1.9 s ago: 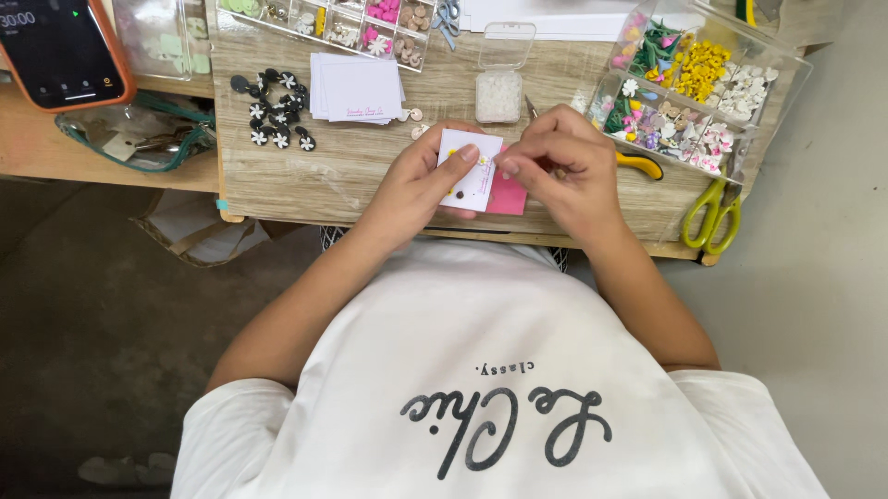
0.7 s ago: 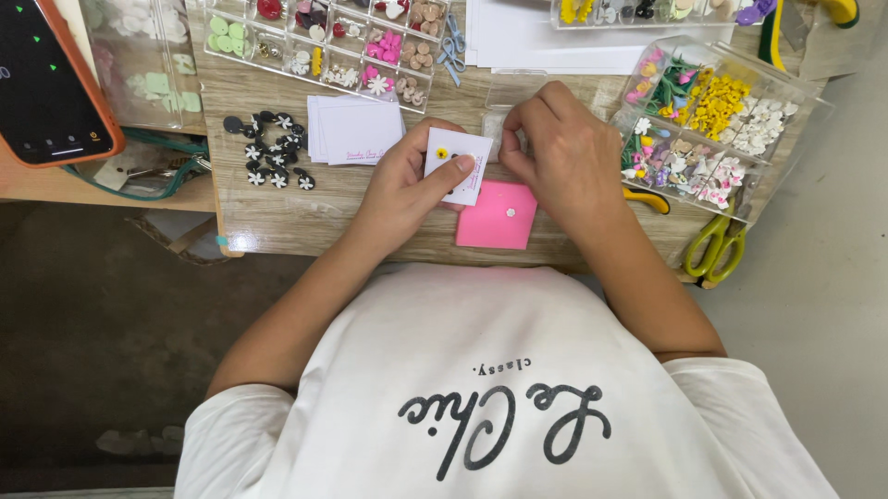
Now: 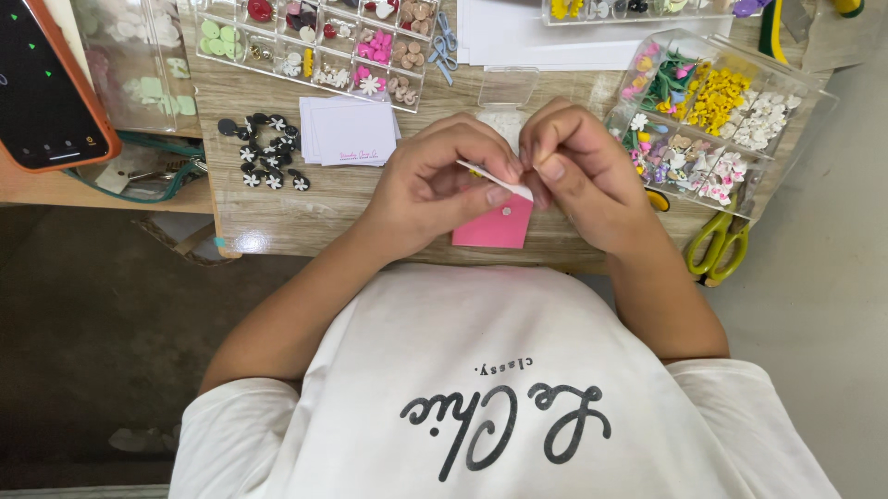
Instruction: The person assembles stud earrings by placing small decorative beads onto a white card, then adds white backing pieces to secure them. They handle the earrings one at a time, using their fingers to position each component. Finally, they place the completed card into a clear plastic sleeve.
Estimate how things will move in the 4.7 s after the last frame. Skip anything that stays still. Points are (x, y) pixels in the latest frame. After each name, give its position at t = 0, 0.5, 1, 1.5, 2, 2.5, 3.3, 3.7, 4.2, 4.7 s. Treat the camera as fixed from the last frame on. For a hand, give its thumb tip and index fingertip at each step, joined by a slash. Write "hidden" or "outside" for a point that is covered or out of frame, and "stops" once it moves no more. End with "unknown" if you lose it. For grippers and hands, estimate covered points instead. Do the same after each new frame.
white earring card: (495, 180) (510, 209) (509, 216) (503, 215) (503, 212) (503, 214) (433, 142) (437, 152) (444, 134) (455, 147)
white flower stud earring: (506, 211) hidden hidden hidden hidden hidden hidden hidden (499, 191) (487, 183)
left hand: (510, 190)/(510, 173) (524, 218)/(528, 202) (523, 226)/(528, 206) (516, 229)/(521, 206) (512, 225)/(518, 196) (513, 228)/(518, 199) (440, 140)/(432, 114) (453, 164)/(441, 119) (456, 164)/(442, 100) (457, 172)/(451, 107)
right hand: (546, 160)/(536, 159) (554, 191)/(543, 188) (553, 197)/(543, 195) (542, 206)/(534, 203) (538, 212)/(527, 200) (538, 218)/(524, 201) (507, 217)/(492, 199) (506, 214)/(510, 211) (507, 190)/(491, 178) (490, 180)/(490, 168)

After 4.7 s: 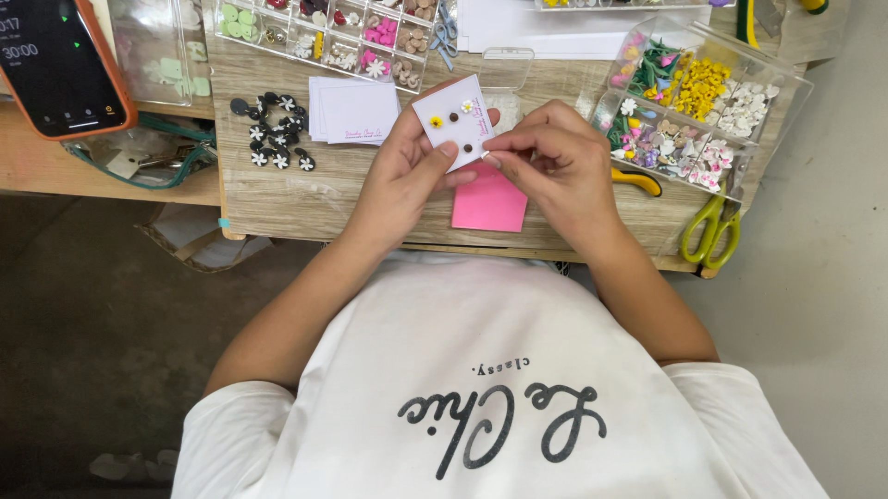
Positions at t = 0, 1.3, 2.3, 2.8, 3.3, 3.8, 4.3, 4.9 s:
white earring card: (455, 122) (438, 102) (444, 106) (441, 105) (446, 103) (448, 102) (454, 104) (459, 110)
left hand: (457, 145)/(452, 86) (463, 119)/(444, 82) (459, 128)/(452, 100) (460, 124)/(449, 108) (463, 123)/(455, 105) (465, 124)/(458, 104) (472, 126)/(466, 104) (479, 130)/(472, 108)
right hand: (488, 152)/(489, 139) (502, 118)/(506, 113) (491, 128)/(504, 115) (492, 131)/(497, 118) (487, 134)/(493, 121) (491, 130)/(499, 121) (496, 127)/(489, 120) (504, 121)/(496, 110)

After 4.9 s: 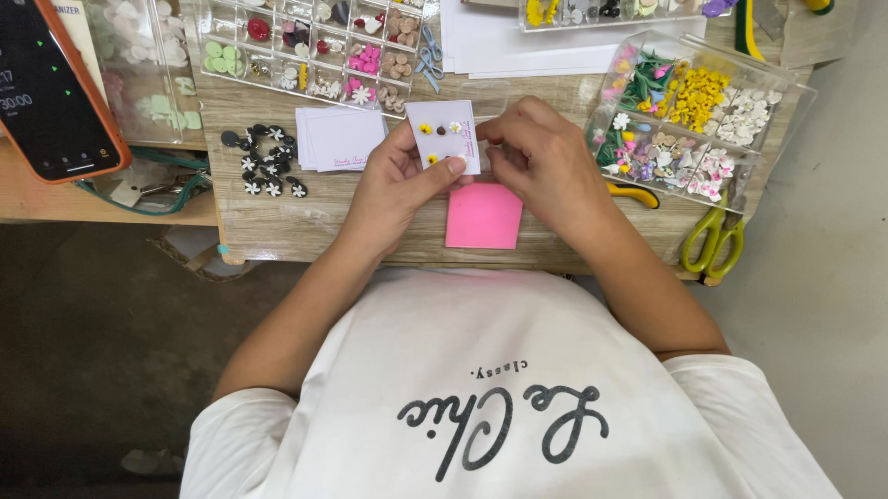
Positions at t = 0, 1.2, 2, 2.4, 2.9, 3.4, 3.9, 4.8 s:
white earring card: (444, 139) (454, 158) (451, 158) (452, 190) (459, 176) (453, 184) stops
left hand: (464, 159)/(457, 136) (469, 182)/(467, 158) (469, 180)/(467, 156) (486, 204)/(482, 180) (476, 195)/(473, 172) (483, 199)/(475, 179) (485, 204)/(479, 183) (477, 201)/(471, 184)
right hand: (491, 146)/(482, 136) (490, 149)/(490, 144) (494, 148)/(493, 139) (498, 168)/(498, 163) (499, 174)/(498, 167) (497, 183)/(494, 181) (499, 182)/(493, 176) (499, 178)/(494, 172)

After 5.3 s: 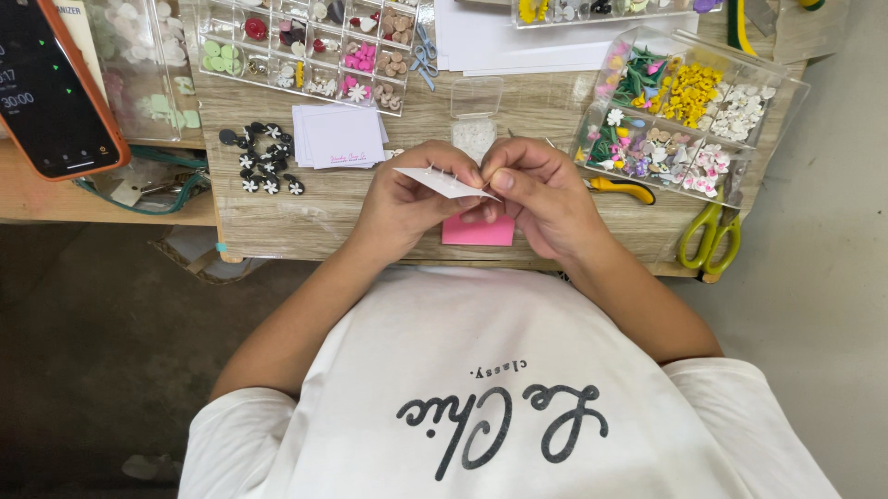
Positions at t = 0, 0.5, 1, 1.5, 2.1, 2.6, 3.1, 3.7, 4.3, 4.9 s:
left hand: (478, 198)/(469, 182) (482, 204)/(476, 187) (474, 201)/(472, 189) (475, 196)/(472, 180) (485, 199)/(472, 182) (475, 191)/(463, 171) (467, 188)/(457, 165) (463, 186)/(453, 164) (467, 191)/(460, 162) (425, 201)/(438, 196)
right hand: (495, 176)/(489, 173) (490, 194)/(488, 187) (487, 194)/(485, 187) (483, 187)/(477, 179) (492, 183)/(483, 177) (494, 187)/(485, 181) (492, 186)/(485, 178) (491, 183)/(480, 177) (487, 188)/(476, 183) (477, 202)/(465, 195)

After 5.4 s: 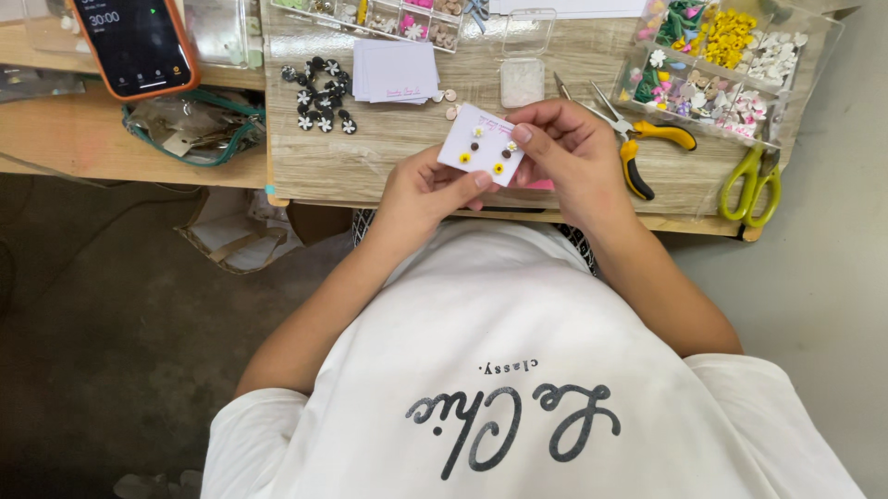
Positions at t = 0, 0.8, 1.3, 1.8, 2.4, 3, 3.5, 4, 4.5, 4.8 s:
white earring card: (483, 146) (471, 132) (506, 80) (515, 80) (508, 89) outside outside outside outside outside
white flower stud earring: (511, 146) (453, 162) (478, 99) (489, 101) hidden hidden hidden hidden hidden hidden
left hand: (492, 176)/(486, 166) (472, 108)/(468, 92) (463, 53)/(481, 43) (469, 54)/(479, 52) (515, 72)/(520, 52) outside outside outside outside outside
right hand: (515, 127)/(513, 116) (501, 126)/(497, 109) (537, 96)/(542, 78) (552, 84)/(551, 85) (545, 96)/(540, 94) outside outside outside outside outside

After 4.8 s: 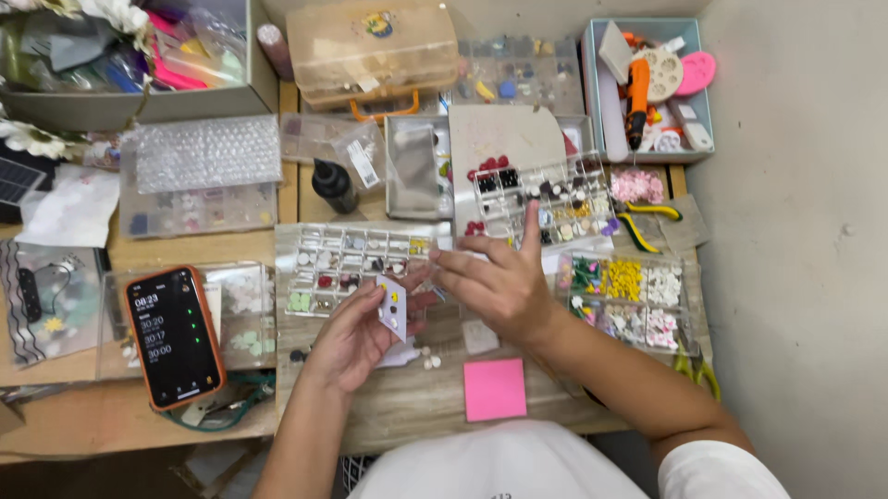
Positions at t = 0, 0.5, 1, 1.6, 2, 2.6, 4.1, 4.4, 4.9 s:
white earring card: (393, 306) (463, 358) (485, 352) (529, 328) (533, 339) (483, 340) (419, 332) (416, 320) (419, 332)
white flower stud earring: hidden hidden hidden (504, 338) (519, 339) hidden (402, 340) stops
clear plastic sleeve: (441, 256) (493, 353) (487, 382) (438, 325) (426, 326) (416, 380) (286, 372) (304, 370) (322, 365)
left hand: (378, 290)/(401, 283) (453, 341)/(462, 336) (477, 347)/(479, 341) (457, 318)/(411, 268) (441, 298)/(392, 259) (417, 375)/(370, 292) (321, 365)/(306, 336) (344, 365)/(322, 339) (349, 355)/(332, 328)
right hand: (434, 276)/(436, 277) (476, 404)/(480, 400) (506, 360)/(506, 361) (547, 348)/(555, 352) (529, 365)/(537, 344) (481, 375)/(455, 361) (429, 354)/(431, 349) (425, 343)/(426, 335) (432, 350)/(433, 345)

